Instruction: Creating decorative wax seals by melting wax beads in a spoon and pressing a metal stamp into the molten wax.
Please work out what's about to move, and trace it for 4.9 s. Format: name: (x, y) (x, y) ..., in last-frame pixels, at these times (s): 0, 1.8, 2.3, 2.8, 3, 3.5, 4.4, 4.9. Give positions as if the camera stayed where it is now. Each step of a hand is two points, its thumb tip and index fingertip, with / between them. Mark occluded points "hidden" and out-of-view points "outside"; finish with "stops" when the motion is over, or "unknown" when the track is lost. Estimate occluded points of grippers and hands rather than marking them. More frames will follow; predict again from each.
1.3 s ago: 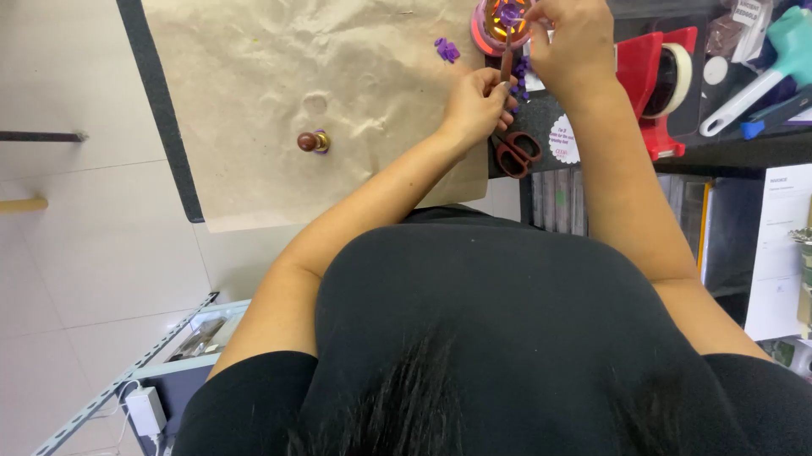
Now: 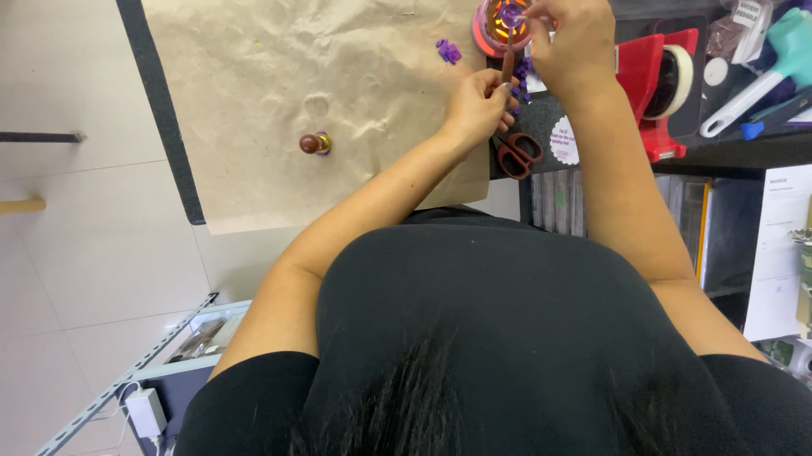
left hand: (506, 83)/(518, 84) (505, 81)/(520, 81) (503, 81)/(518, 82) (506, 80)/(521, 80) (506, 80)/(521, 81) (506, 81)/(521, 81) (505, 82)/(521, 84) (490, 70)/(505, 68)
right hand: (536, 19)/(529, 17) (548, 24)/(545, 22) (552, 9)/(554, 21) (554, 25)/(546, 47) (551, 21)/(534, 46) (554, 34)/(539, 56) (546, 29)/(545, 57) (566, 42)/(581, 71)

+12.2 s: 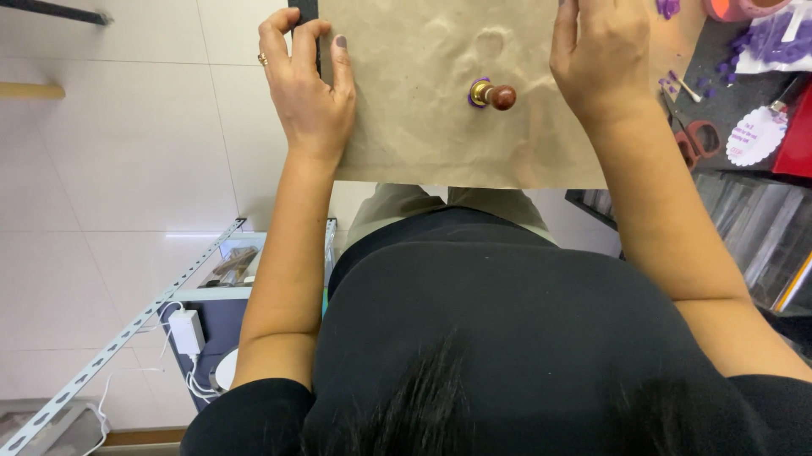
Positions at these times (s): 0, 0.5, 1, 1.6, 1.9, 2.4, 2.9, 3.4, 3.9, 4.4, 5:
long-handled wax melting spoon: hidden hidden hidden hidden hidden hidden hidden outside outside (776, 36) (762, 39)

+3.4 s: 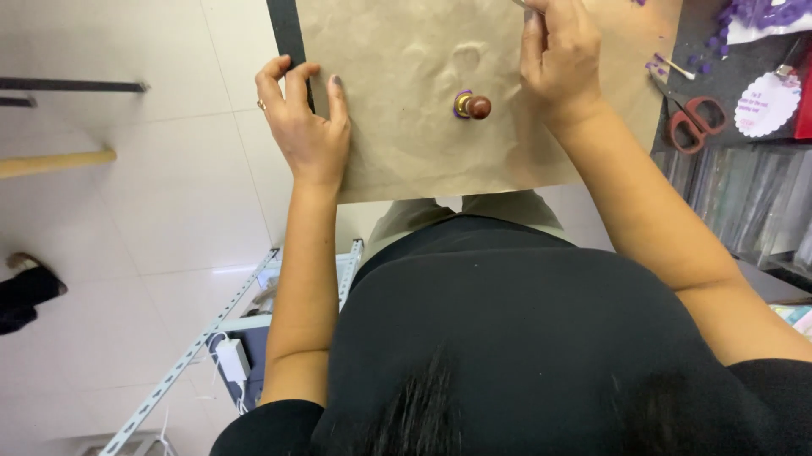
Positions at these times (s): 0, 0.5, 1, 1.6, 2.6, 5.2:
long-handled wax melting spoon: (521, 4) (511, 9) (752, 6) (742, 8) (761, 26) (761, 26)
purple wax scrap: outside outside outside outside hidden (635, 12)
left hand: (329, 75)/(317, 67) (331, 75)/(320, 67) (331, 76)/(321, 70) (331, 79)/(321, 72) (335, 79)/(327, 71) (336, 86)/(326, 81)
right hand: (539, 14)/(530, 12) (533, 37)/(519, 19) (749, 39)/(751, 12) (742, 27)/(733, 19) (644, 23)/(655, 13) (651, 19)/(648, 14)

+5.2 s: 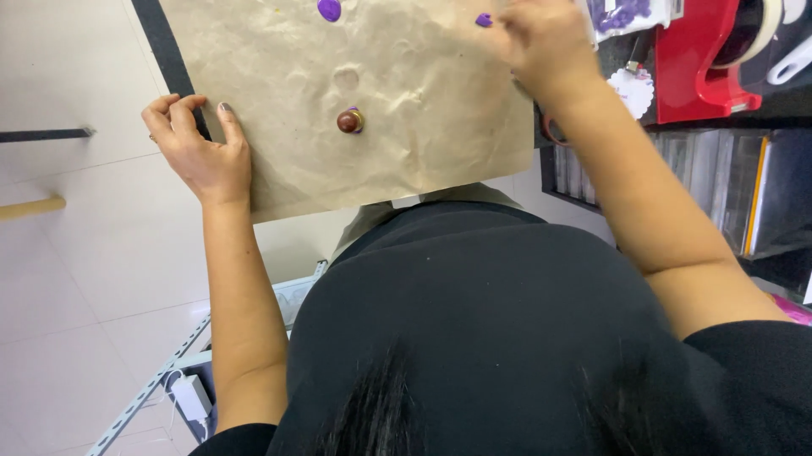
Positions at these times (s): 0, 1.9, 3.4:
left hand: (217, 109)/(205, 105) (218, 112)/(206, 108) (234, 113)/(202, 95)
right hand: (496, 25)/(494, 21) (568, 51)/(562, 46) (408, 109)/(387, 96)

